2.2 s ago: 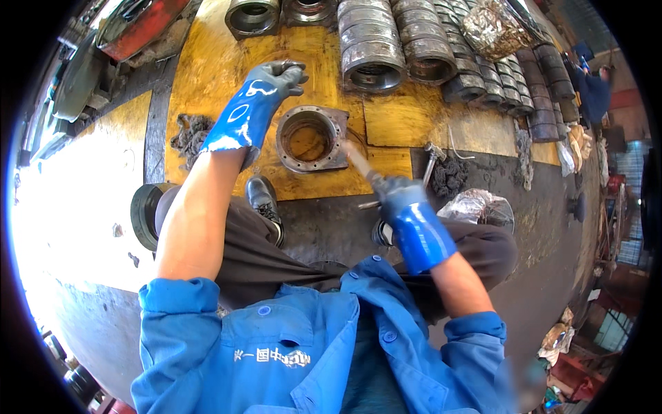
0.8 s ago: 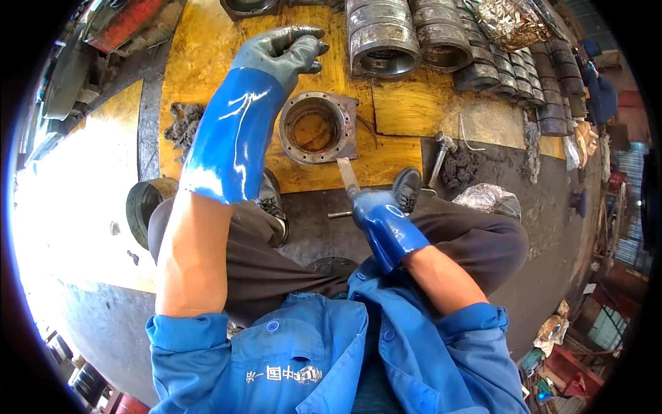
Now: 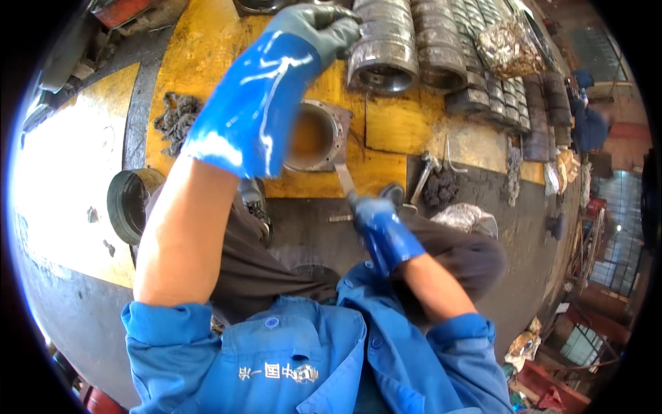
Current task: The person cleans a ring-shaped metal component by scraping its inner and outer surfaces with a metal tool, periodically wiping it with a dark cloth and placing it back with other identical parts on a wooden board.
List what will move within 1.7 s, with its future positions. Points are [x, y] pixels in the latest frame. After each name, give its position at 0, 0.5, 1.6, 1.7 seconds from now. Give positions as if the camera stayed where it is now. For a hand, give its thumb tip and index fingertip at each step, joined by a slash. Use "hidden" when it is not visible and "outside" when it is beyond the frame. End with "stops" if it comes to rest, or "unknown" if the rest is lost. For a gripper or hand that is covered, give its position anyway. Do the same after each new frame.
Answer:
flat metal scraper with cross rod: [346, 183] [356, 155] [348, 162] [347, 161]
left hand: [351, 28]/[349, 25] [332, 24]/[332, 24] [335, 33]/[341, 27] [334, 34]/[340, 27]
right hand: [360, 203]/[360, 199] [359, 171]/[359, 167] [359, 194]/[357, 183] [359, 192]/[357, 181]

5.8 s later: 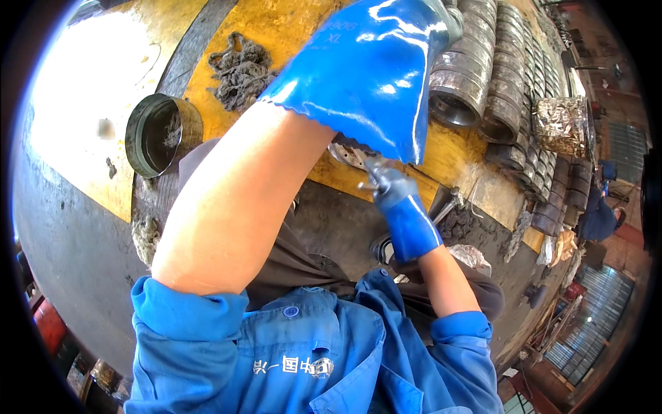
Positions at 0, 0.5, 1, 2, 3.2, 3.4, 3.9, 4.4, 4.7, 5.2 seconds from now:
flat metal scraper with cross rod: [368, 166] [329, 171] [342, 134] [362, 105] [366, 112] [365, 111] [386, 113] [405, 151] [411, 147] [401, 177]
right hand: [370, 174]/[366, 161] [359, 173]/[355, 156] [345, 159]/[345, 156] [352, 134]/[353, 131] [357, 138]/[357, 136] [357, 139]/[359, 133] [374, 132]/[377, 124] [413, 179]/[411, 168] [418, 168]/[416, 159] [403, 201]/[403, 197]

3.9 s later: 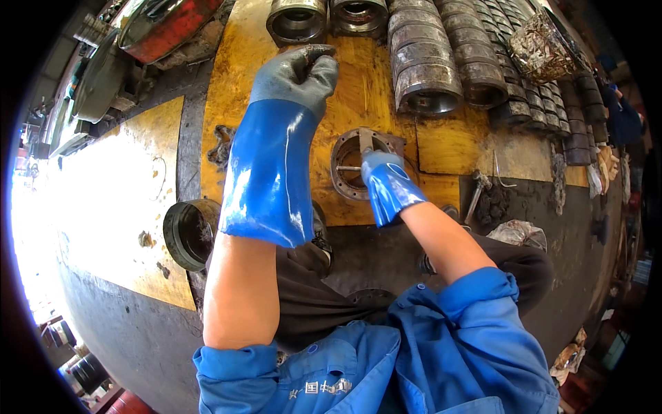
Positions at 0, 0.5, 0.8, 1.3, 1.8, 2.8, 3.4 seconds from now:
flat metal scraper with cross rod: [366, 143] [400, 167] [403, 161] [405, 193] [405, 202] [483, 135] [477, 127]
left hand: [328, 59]/[325, 53] [344, 64]/[340, 57] [346, 74]/[343, 64] [364, 66]/[360, 56] [364, 104]/[362, 97] [382, 221]/[383, 221] [377, 208]/[384, 205]
right hand: [363, 166]/[364, 157] [418, 189]/[413, 180] [417, 178]/[414, 169] [415, 215]/[416, 210] [411, 217]/[416, 221] [511, 159]/[498, 163] [500, 146]/[493, 149]

